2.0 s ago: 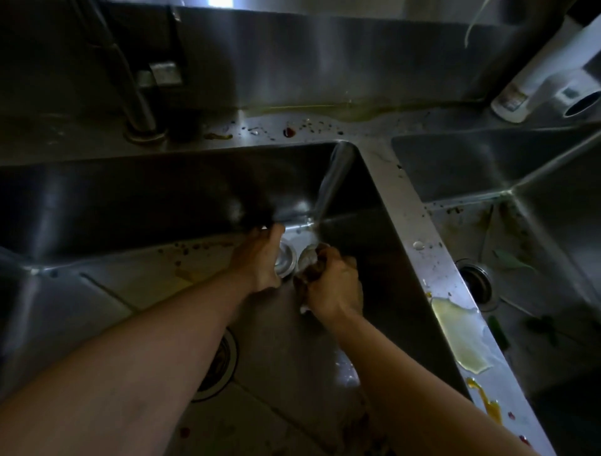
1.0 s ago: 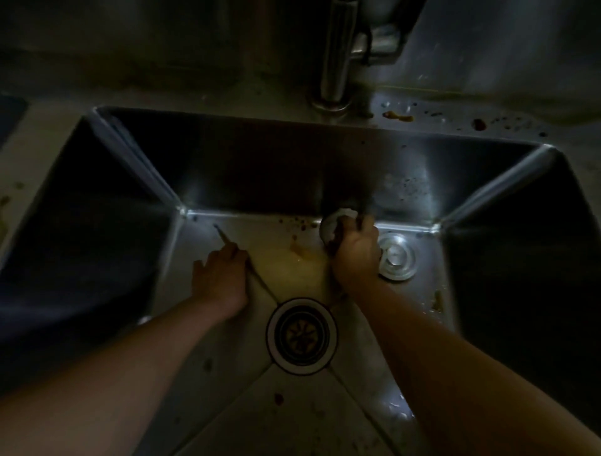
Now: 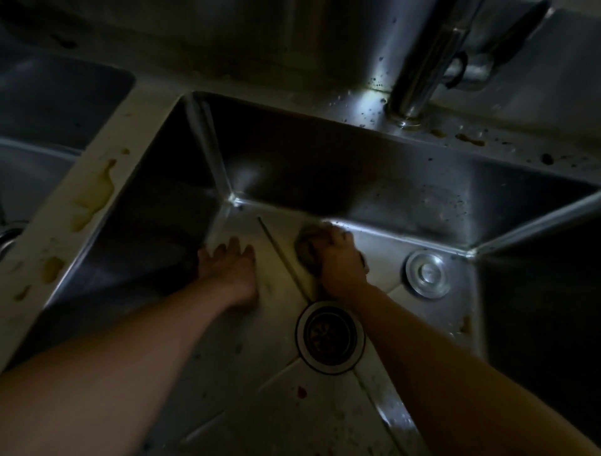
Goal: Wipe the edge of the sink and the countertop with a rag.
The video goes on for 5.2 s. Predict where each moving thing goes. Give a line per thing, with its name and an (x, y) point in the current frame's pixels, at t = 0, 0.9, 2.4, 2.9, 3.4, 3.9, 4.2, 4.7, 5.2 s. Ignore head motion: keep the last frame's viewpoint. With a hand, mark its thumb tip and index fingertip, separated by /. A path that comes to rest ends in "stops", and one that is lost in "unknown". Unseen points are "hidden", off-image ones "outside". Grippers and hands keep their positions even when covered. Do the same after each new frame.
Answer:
grey rag: (313, 246) (263, 259) (234, 244) (292, 322) (216, 311) (274, 340) (163, 353) (299, 348) (128, 438)
left hand: (249, 285)/(250, 247) (227, 319)/(226, 275) (109, 235)/(69, 162) (123, 259)/(55, 171) (89, 288)/(22, 233) (91, 310)/outside (64, 332)/outside (61, 332)/outside (13, 400)/outside
right hand: (313, 259)/(310, 232) (266, 267)/(253, 242) (237, 248)/(219, 228) (290, 325)/(287, 309) (217, 322)/(204, 292) (277, 347)/(262, 319) (173, 359)/(154, 343) (303, 348)/(292, 329) outside/(119, 449)

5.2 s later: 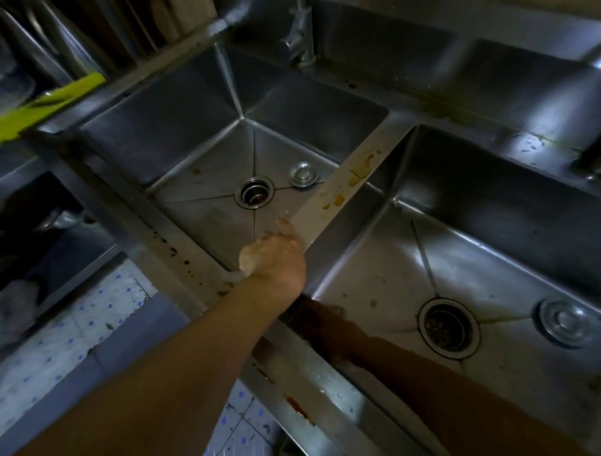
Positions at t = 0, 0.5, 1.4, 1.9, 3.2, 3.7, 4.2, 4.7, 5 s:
grey rag: (302, 317) (409, 321) (415, 328) (448, 437) (407, 342) (427, 420) (456, 334) (527, 352) (540, 364)
left hand: (297, 255)/(278, 218) (300, 255)/(278, 216) (284, 275)/(275, 216) (384, 363)/(371, 349) (369, 328)/(372, 331) (396, 332)/(401, 339) (413, 323)/(427, 316) (533, 344)/(527, 314) (535, 352)/(548, 345)
right hand: (301, 336)/(294, 321) (416, 337)/(411, 313) (421, 350)/(408, 316) outside/(446, 446) (399, 343)/(396, 328) outside/(414, 417) (459, 340)/(459, 317) (528, 368)/(566, 336) (552, 380)/(576, 347)

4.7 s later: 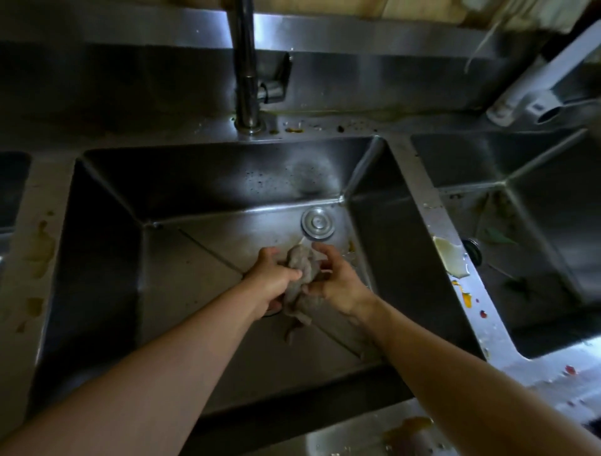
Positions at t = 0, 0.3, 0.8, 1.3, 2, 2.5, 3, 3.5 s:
grey rag: (300, 277) (310, 279) (349, 262) (356, 246) (330, 268) (314, 277) (366, 274) (295, 282)
left hand: (300, 269)/(287, 250) (304, 273)/(307, 262) (345, 245)/(335, 226) (363, 235)/(351, 216) (332, 256)/(334, 247) (312, 270)/(313, 258) (369, 271)/(365, 261) (295, 279)/(292, 274)
right hand: (305, 291)/(310, 248) (318, 287)/(317, 252) (407, 223)/(418, 188) (412, 212)/(427, 187) (414, 214)/(427, 183) (414, 219)/(426, 194) (427, 232)/(443, 201) (422, 236)/(438, 207)

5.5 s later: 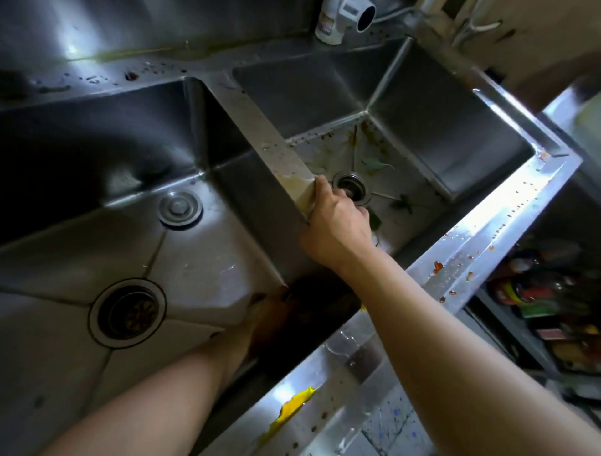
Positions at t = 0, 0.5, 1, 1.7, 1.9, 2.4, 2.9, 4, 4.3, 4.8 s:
grey rag: hidden (223, 295) (201, 273) (190, 267) (160, 288) (99, 328) (80, 308) (147, 302) (95, 327) (47, 274)
right hand: (301, 227)/(318, 179) (298, 237)/(315, 172) (284, 233)/(321, 159) (260, 226)/(294, 149) (229, 232)/(248, 157) (156, 292)/(159, 256) (143, 304)/(147, 268) (167, 299)/(176, 251) (147, 315)/(161, 263) (117, 318)/(151, 228)

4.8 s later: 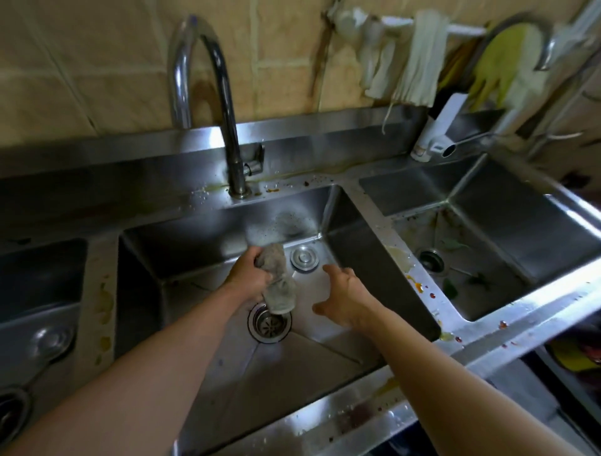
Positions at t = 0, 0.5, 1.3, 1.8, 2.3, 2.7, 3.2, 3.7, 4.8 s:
grey rag: (276, 279) (377, 219) (519, 205) (529, 193) (532, 177) (532, 199) (526, 208) (492, 214) (440, 249)
left hand: (271, 274)/(270, 258) (365, 212)/(366, 192) (496, 212)/(509, 200) (466, 208)/(473, 211) (509, 179)/(520, 197) (530, 193)/(538, 194) (557, 195)/(526, 200) (493, 203)/(478, 215) (447, 248)/(429, 245)
right hand: (311, 305)/(324, 265) (395, 259)/(409, 203) (575, 187)/(570, 185) (577, 163)/(562, 167) (573, 161)/(549, 168) (544, 183)/(538, 191) (520, 192)/(516, 199) (496, 200)/(487, 193) (435, 238)/(430, 244)

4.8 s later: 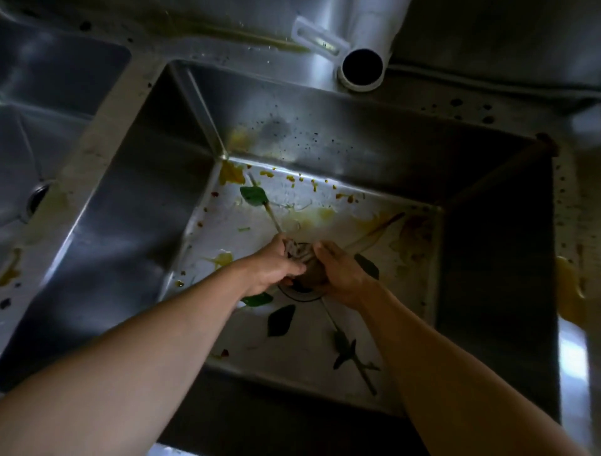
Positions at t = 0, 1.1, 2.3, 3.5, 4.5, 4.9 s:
grey rag: (305, 263) (304, 265) (302, 270) (308, 273) (292, 263) (263, 261)
left hand: (305, 269)/(298, 246) (299, 265)/(297, 255) (303, 272)/(294, 255) (305, 270)/(300, 259) (283, 268)/(277, 244) (244, 260)/(246, 258)
right hand: (314, 243)/(307, 247) (307, 245)/(304, 246) (300, 247)/(301, 257) (305, 251)/(305, 264) (304, 252)/(290, 254) (303, 266)/(289, 243)

